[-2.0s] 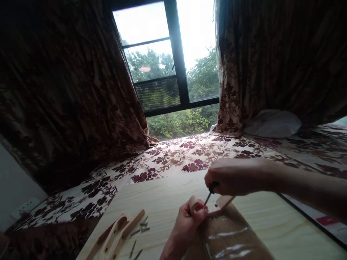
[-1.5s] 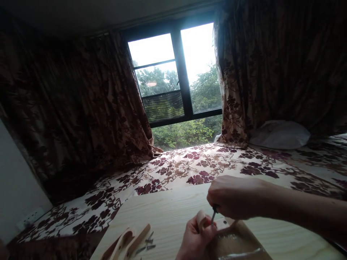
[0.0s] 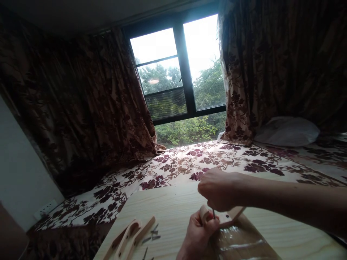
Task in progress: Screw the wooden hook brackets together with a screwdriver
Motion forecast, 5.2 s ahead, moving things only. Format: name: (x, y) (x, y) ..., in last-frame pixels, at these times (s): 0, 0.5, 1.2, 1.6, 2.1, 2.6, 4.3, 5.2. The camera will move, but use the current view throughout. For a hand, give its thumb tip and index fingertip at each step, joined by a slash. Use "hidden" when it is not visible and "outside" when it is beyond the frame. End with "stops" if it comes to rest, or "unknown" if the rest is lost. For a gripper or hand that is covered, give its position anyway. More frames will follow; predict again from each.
black-handled screwdriver: (213, 207) (211, 204) (211, 205) (212, 200) (208, 201) (209, 200) (206, 193) (210, 196)
right hand: (215, 202)/(213, 201) (214, 199)/(213, 199) (213, 199)/(210, 197) (206, 195)/(207, 193) (203, 196)/(205, 194) (211, 197)/(208, 198) (207, 192)/(195, 188) (206, 193)/(199, 193)

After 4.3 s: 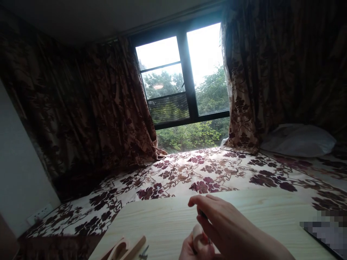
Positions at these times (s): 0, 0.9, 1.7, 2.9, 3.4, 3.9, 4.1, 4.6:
black-handled screwdriver: (203, 217) (208, 221) (210, 219) (204, 218) (206, 219) (208, 218) stops
right hand: (205, 215)/(190, 209) (203, 216)/(195, 215) (206, 214)/(200, 212) (200, 211)/(208, 215) (200, 214)/(208, 217) (203, 215)/(210, 218) (203, 211)/(209, 213) (204, 210)/(209, 212)

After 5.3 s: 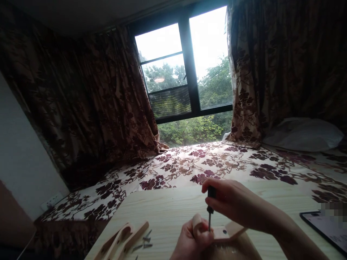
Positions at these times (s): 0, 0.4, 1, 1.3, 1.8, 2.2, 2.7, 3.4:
right hand: (208, 200)/(206, 197) (205, 199)/(210, 199) (203, 197)/(211, 200) (203, 203)/(208, 204) (202, 201)/(207, 205) (202, 205)/(207, 207) (203, 204)/(208, 206) (204, 195)/(208, 197)

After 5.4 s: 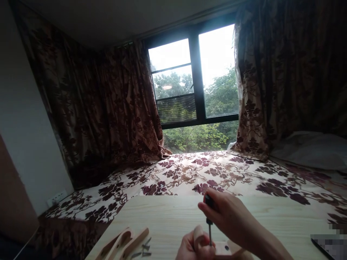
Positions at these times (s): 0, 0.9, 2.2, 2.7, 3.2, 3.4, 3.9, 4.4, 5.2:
right hand: (203, 205)/(209, 210) (202, 207)/(213, 215) (208, 208)/(212, 209) (206, 211)/(213, 212) (203, 205)/(210, 208) (205, 203)/(210, 204) (205, 205)/(211, 207) (203, 207)/(210, 208) (204, 208)/(209, 211)

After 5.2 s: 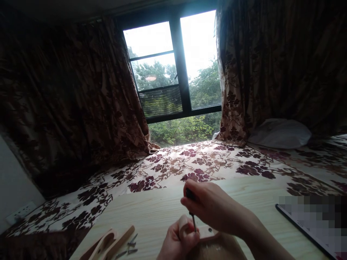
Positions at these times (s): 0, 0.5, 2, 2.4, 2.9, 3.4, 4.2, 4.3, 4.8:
left hand: (199, 234)/(192, 236) (197, 236)/(194, 236) (198, 246)/(194, 237) (198, 246)/(194, 237) (200, 249)/(193, 240) (201, 247)/(195, 238) (200, 247)/(193, 239) (200, 247)/(194, 238) (199, 244)/(195, 237)
right hand: (186, 200)/(191, 202) (188, 200)/(190, 203) (189, 201)/(191, 201) (188, 201)/(192, 204) (187, 198)/(192, 202) (187, 200)/(194, 203) (188, 205)/(192, 205) (189, 201)/(194, 202) (189, 202)/(198, 205)

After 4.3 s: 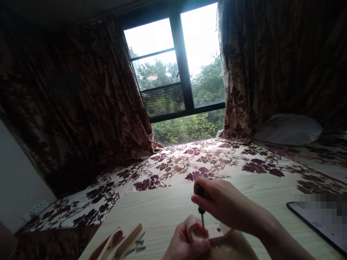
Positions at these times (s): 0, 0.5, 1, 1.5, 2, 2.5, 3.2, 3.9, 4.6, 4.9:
right hand: (194, 198)/(199, 200) (194, 200)/(204, 203) (191, 203)/(200, 203) (192, 202)/(198, 204) (191, 199)/(197, 201) (193, 199)/(200, 202) (196, 198)/(202, 201) (194, 201)/(200, 205) (194, 198)/(203, 202) (195, 206)/(198, 206)

